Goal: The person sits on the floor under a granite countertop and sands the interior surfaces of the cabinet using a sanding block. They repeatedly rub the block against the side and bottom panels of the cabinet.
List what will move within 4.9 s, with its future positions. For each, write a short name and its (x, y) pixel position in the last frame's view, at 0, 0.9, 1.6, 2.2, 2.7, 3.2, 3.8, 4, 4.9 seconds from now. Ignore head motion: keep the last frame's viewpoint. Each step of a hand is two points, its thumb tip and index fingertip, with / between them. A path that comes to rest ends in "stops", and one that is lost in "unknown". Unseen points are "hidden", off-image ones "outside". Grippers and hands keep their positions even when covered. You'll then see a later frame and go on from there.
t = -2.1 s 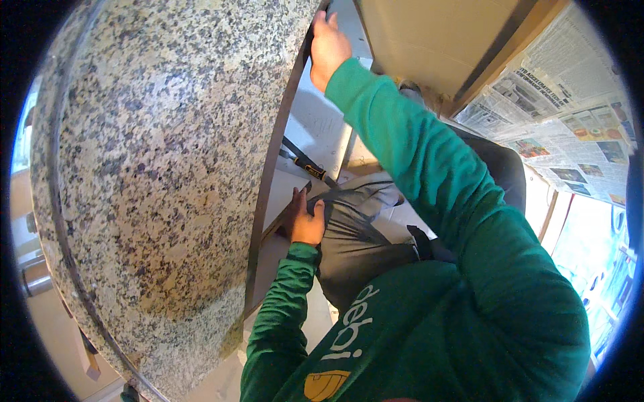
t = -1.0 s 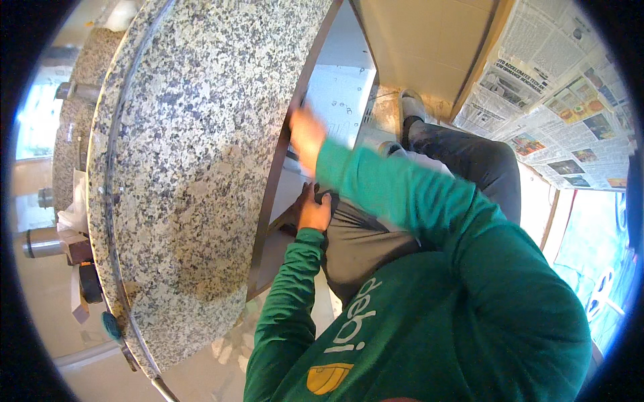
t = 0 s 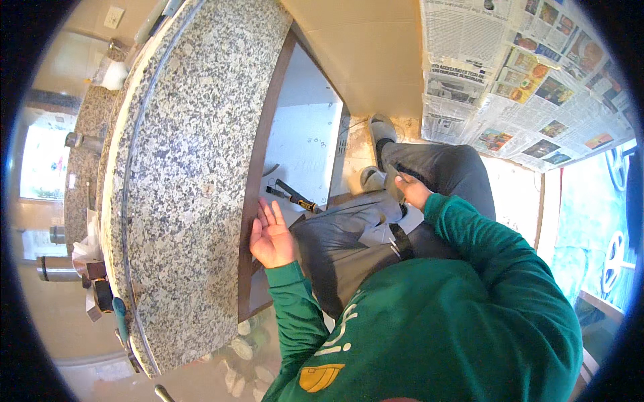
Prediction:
left hand: (254, 221)/(251, 204) (266, 119)/(273, 109) (245, 238)/(248, 223) (243, 301)/(248, 291) (236, 294)/(245, 283) (304, 221)/(291, 204) (325, 243)/(313, 234) (339, 238)/(330, 239) (458, 289)/(480, 210)

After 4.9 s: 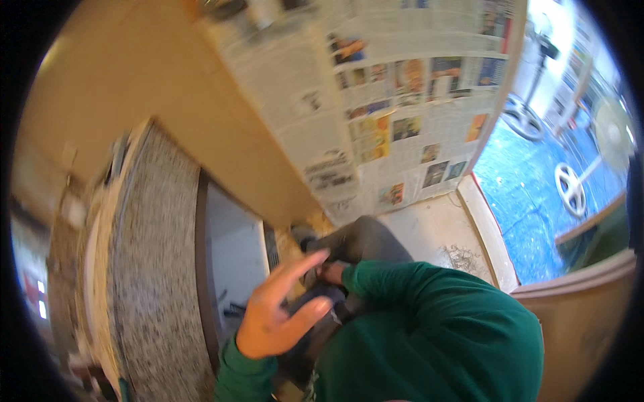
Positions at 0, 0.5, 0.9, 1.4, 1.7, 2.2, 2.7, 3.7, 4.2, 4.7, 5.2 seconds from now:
left hand: (333, 314)/(322, 261) (373, 376)/(366, 316) outside/(317, 355) (291, 294)/(293, 304) (307, 305)/(304, 311) (305, 304)/(303, 310) (305, 305)/(304, 312) (309, 311)/(308, 310) stops
right hand: (316, 276)/(323, 276) (327, 270)/(332, 275) (323, 269)/(324, 269) (310, 272)/(317, 270) stops

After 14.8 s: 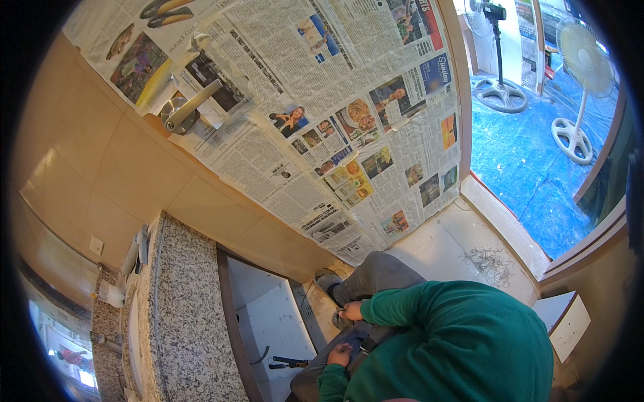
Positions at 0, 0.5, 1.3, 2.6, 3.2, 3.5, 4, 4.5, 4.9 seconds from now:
left hand: (349, 346)/(347, 345) (352, 346)/(350, 346) (356, 345)/(354, 345) (353, 347)/(350, 346) (353, 348)/(350, 347) (313, 341)/(320, 342) (247, 357)/(247, 349) (246, 343)/(249, 339) (253, 360)/(258, 357)

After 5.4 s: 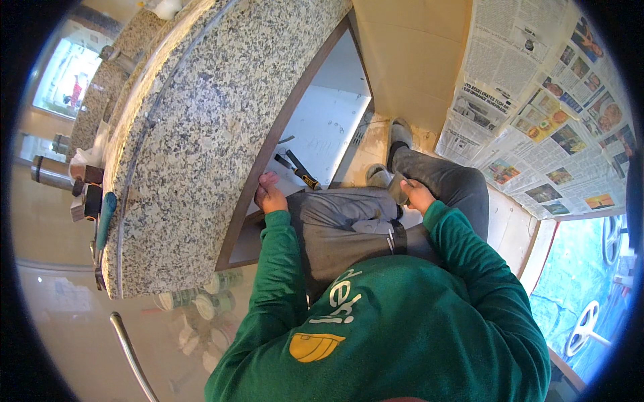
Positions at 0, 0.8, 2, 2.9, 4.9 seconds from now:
gray sanding block: (399, 188) (359, 184) (279, 157) (255, 216) (330, 75)
left hand: (262, 177)/(270, 176) (254, 217)/(260, 214) (296, 213)/(288, 206) (301, 220)/(295, 208) (308, 198)/(301, 192)
right hand: (401, 181)/(404, 180) (361, 181)/(360, 179) (267, 171)/(281, 145) (251, 235)/(264, 204) (328, 66)/(329, 59)

